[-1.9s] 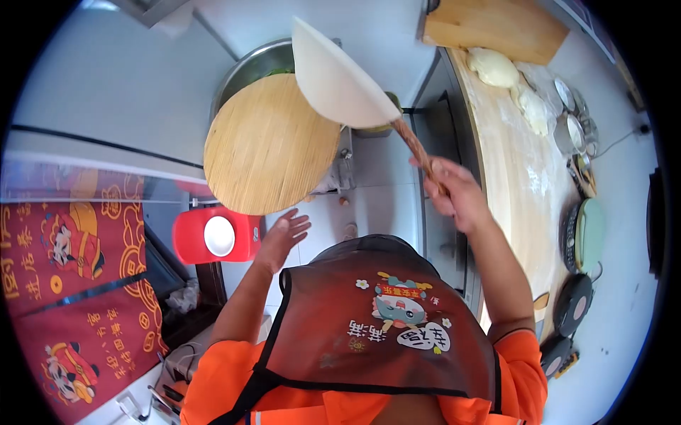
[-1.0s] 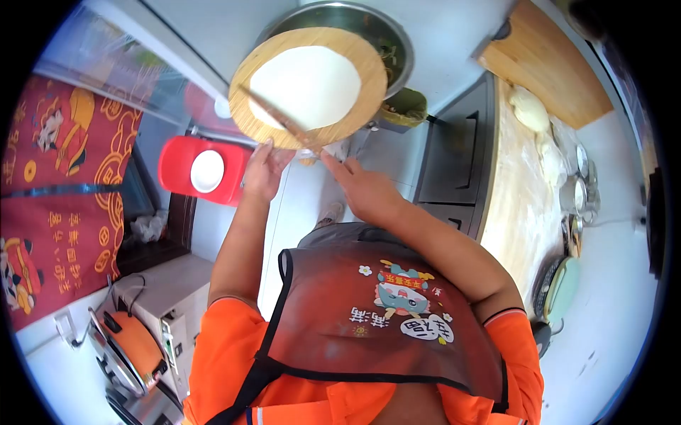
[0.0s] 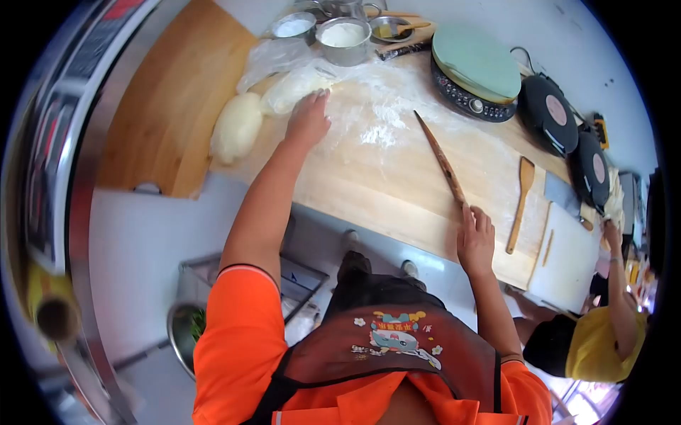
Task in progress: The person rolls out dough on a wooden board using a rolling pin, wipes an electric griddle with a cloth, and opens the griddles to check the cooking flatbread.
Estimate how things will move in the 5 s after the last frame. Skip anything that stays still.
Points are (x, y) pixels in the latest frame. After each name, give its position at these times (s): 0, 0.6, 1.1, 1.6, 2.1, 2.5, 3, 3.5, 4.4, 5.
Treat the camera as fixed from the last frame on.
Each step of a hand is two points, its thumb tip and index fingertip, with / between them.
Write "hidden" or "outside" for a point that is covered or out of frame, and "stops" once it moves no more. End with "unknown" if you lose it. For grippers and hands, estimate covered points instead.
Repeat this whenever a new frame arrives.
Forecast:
tapered wooden rolling pin: (443, 161) (446, 178) stops
small portion of white dough: hidden (307, 85) (318, 85) (356, 108) (364, 133) (370, 149) (376, 168) (375, 167) (395, 141) (410, 112)
large torn lump of dough: (293, 91) (296, 99) (277, 97) (283, 92) (304, 90) stops
left hand: (327, 118)/(326, 92) (300, 93)/(304, 80) (317, 98)/(315, 78) (321, 91)/(306, 67) (340, 153)/(362, 142) (341, 153)/(358, 143) (344, 154)/(360, 140) (339, 151)/(355, 137) (348, 47)/(355, 41) (364, 54)/(367, 53)
right hand: (466, 229)/(467, 204) (306, 92)/(313, 72) (314, 89)/(319, 80) (358, 98)/(354, 99) (357, 165)/(363, 138) (367, 168)/(370, 145) (367, 141)/(372, 122) (371, 139)/(373, 122) (392, 142)/(394, 136) (406, 119)/(417, 107)

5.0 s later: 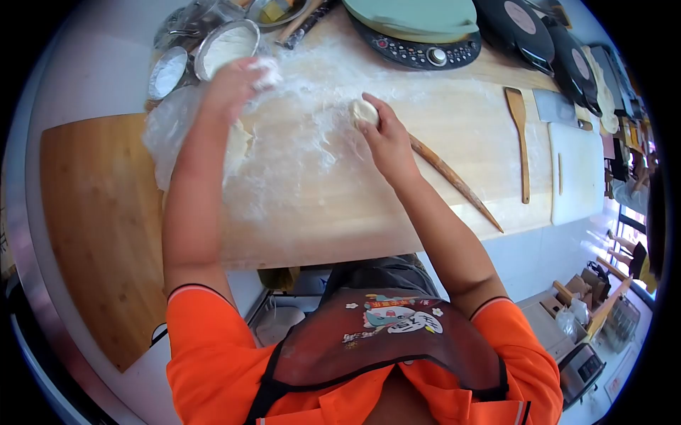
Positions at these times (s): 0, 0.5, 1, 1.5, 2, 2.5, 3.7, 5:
tapered wooden rolling pin: (445, 171) (445, 171) (445, 145) (383, 171) (378, 163) (381, 152) (391, 183) (397, 122)
small portion of white dough: (364, 113) (343, 122) (353, 135) (393, 162) stops
left hand: (265, 66)/(267, 59) (338, 124)/(335, 103) (391, 155)/(366, 123) (336, 155)/(327, 124) (337, 144)/(327, 114) (338, 126)/(324, 96) (349, 165)/(349, 131) (357, 83)/(349, 55)
right hand: (363, 123)/(367, 98) (413, 161)/(411, 128) (489, 209)/(490, 195) (442, 193)/(443, 175) (427, 167)/(432, 133) (432, 149)/(433, 115) (449, 193)/(457, 159) (454, 140)/(460, 108)

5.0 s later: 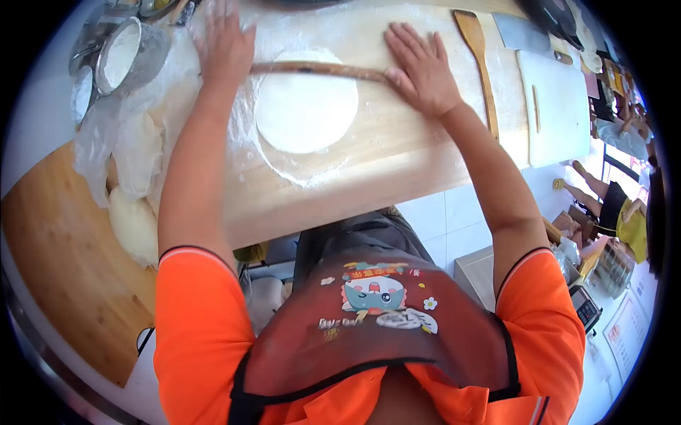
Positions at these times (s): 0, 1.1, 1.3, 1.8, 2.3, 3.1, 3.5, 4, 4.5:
tapered wooden rolling pin: (314, 68) (307, 68) (370, 93) (384, 162) (457, 108) (438, 96) (518, 109) (404, 152) (343, 190)
small portion of white dough: (306, 102) (306, 102) (310, 116) (336, 133) (428, 68) (409, 52) (512, 59) (375, 97) (336, 123)
left hand: (256, 38)/(239, 12) (224, 45)/(205, 22) (300, 140)/(302, 126) (355, 190)/(356, 170) (279, 60)/(254, 29) (386, 160)/(390, 112) (281, 45)/(250, 23) (334, 119)/(330, 72) (303, 199)/(313, 162)
right hand: (386, 76)/(389, 37) (382, 78)/(378, 59) (445, 146)/(444, 126) (441, 195)/(438, 191) (492, 176)/(485, 180) (470, 158)/(465, 159) (524, 175)/(520, 168) (431, 200)/(434, 193) (403, 238)/(401, 224)

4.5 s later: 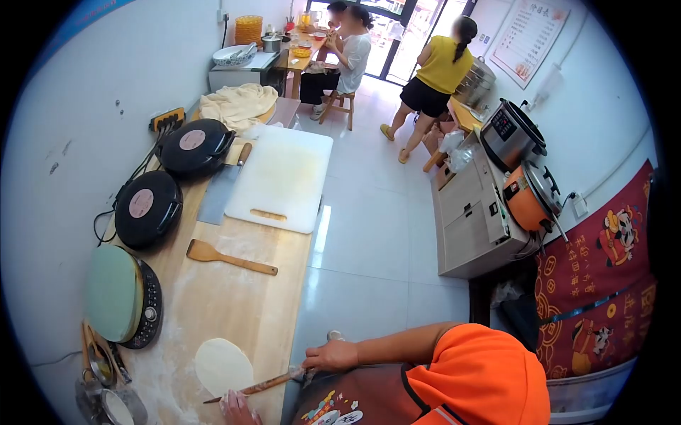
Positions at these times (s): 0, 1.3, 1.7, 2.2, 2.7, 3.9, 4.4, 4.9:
tapered wooden rolling pin: (261, 387) (228, 357) (245, 330) (241, 342) (261, 323) (254, 366) (262, 365) (242, 373)
small portion of white dough: (223, 367) (218, 337) (219, 335) (219, 341) (230, 315) (226, 362) (224, 368) (225, 340)
left hand: (259, 407)/(236, 391) (206, 365)/(212, 362) (227, 334)/(211, 320) (197, 329)/(183, 319) (271, 281)/(252, 263) (239, 371)/(220, 358) (254, 348)/(236, 332) (212, 374)/(211, 373)
right hand: (316, 367)/(305, 364) (290, 354)/(268, 349) (290, 303)/(270, 306) (294, 323)/(268, 327) (328, 344)/(306, 334) (302, 331)/(279, 337) (327, 362)/(303, 355) (302, 381)/(276, 375)

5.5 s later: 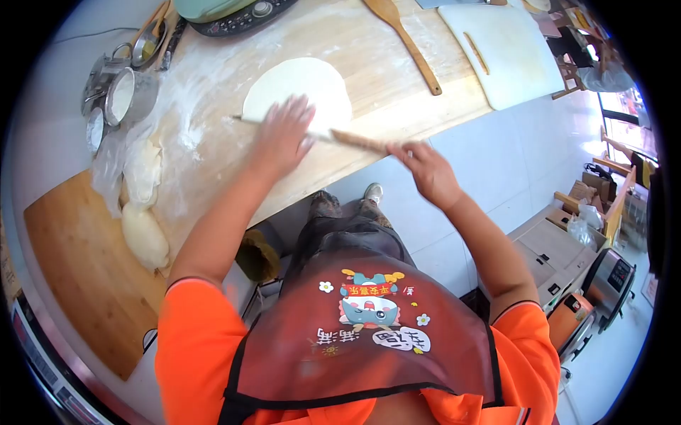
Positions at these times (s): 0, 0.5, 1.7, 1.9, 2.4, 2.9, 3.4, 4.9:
tapered wooden rolling pin: (330, 135) (314, 131) (260, 152) (260, 146) stops
green electric griddle lid: (216, 8) (216, 8) (216, 8) (216, 8) outside outside outside hidden
wooden spatula: (408, 42) (408, 42) (408, 42) (405, 31) (399, 26) (397, 25) (395, 23) (428, 36)
left hand: (312, 141)/(315, 109) (295, 75)/(288, 51) (255, 135)/(238, 114) (218, 27)/(197, 5) outside unknown
right hand: (417, 166)/(394, 147) (383, 176)/(363, 149) (403, 125)/(402, 94) (423, 99)/(425, 67) (431, 84)/(424, 56) (434, 81)/(425, 52) (435, 75)/(425, 46) (417, 124)/(391, 123)

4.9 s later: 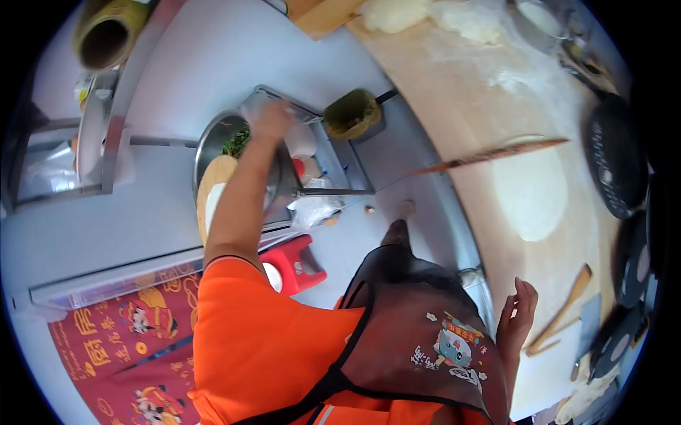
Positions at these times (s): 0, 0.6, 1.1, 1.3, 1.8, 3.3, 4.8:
yellow cloth: hidden (226, 125) (221, 124) (199, 112) (425, 92) (629, 148) (626, 195)
left hand: (287, 112)/(287, 102) (221, 129)/(212, 133) (213, 112)/(214, 112) (178, 110)/(182, 107) (395, 63)/(417, 68) (456, 120)/(458, 124) (449, 135)/(452, 139)
right hand: (514, 299)/(519, 279) (412, 217)/(406, 206) (400, 200)/(395, 191) (401, 198)/(397, 186) (433, 80)/(439, 67) (634, 160)/(636, 156) (633, 192)/(623, 184)

